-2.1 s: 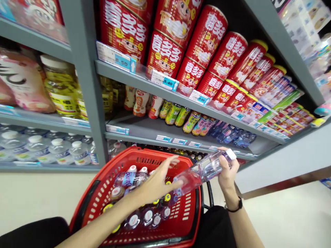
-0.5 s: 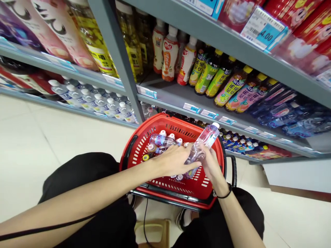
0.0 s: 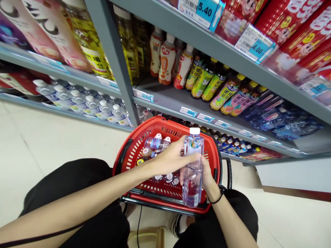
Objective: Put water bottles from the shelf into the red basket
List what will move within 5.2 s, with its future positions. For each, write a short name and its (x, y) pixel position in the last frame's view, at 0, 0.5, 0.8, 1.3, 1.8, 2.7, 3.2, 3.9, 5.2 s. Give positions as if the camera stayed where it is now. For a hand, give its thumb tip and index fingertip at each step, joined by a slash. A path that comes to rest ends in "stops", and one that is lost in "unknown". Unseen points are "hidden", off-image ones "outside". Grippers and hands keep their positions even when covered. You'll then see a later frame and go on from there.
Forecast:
clear water bottle with white cap: (193, 169) (191, 174) (191, 173) (191, 174) (190, 174) (190, 173) (190, 173) (177, 136) (175, 138)
left hand: (200, 155)/(196, 147) (202, 171)/(197, 149) (201, 168)/(194, 149) (198, 168)/(192, 150) (198, 168)/(191, 153) (198, 167)/(191, 152) (198, 167)/(192, 152) (175, 112)/(172, 117) (148, 106)/(161, 109)
right hand: (201, 155)/(180, 163) (202, 158)/(183, 160) (200, 158)/(182, 161) (197, 159)/(181, 164) (197, 159)/(180, 164) (197, 159)/(178, 169) (197, 158)/(178, 167) (194, 152)/(182, 168) (188, 165)/(201, 156)

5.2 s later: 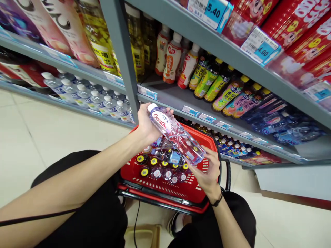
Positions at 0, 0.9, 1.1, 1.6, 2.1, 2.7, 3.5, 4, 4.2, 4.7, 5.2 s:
clear water bottle with white cap: (177, 136) (185, 130) (186, 132) (182, 154) (170, 170) (166, 170) stops
left hand: (152, 102)/(164, 106) (171, 104)/(174, 105) (172, 107)/(175, 111) (172, 148)/(170, 146) (149, 179)/(151, 165) (146, 176)/(151, 165) (146, 177)/(153, 165) (165, 157)/(162, 153) (166, 139)/(158, 143) (176, 141)/(172, 146) (180, 142)/(172, 149)
right hand: (188, 163)/(202, 155) (204, 149)/(211, 143) (206, 147)/(211, 142) (203, 153)/(203, 154) (178, 170)/(179, 168) (175, 169)/(176, 170) (178, 168)/(181, 172) (183, 157)/(186, 159) (184, 155)/(186, 157) (182, 158)/(186, 162) (189, 156)/(187, 160)

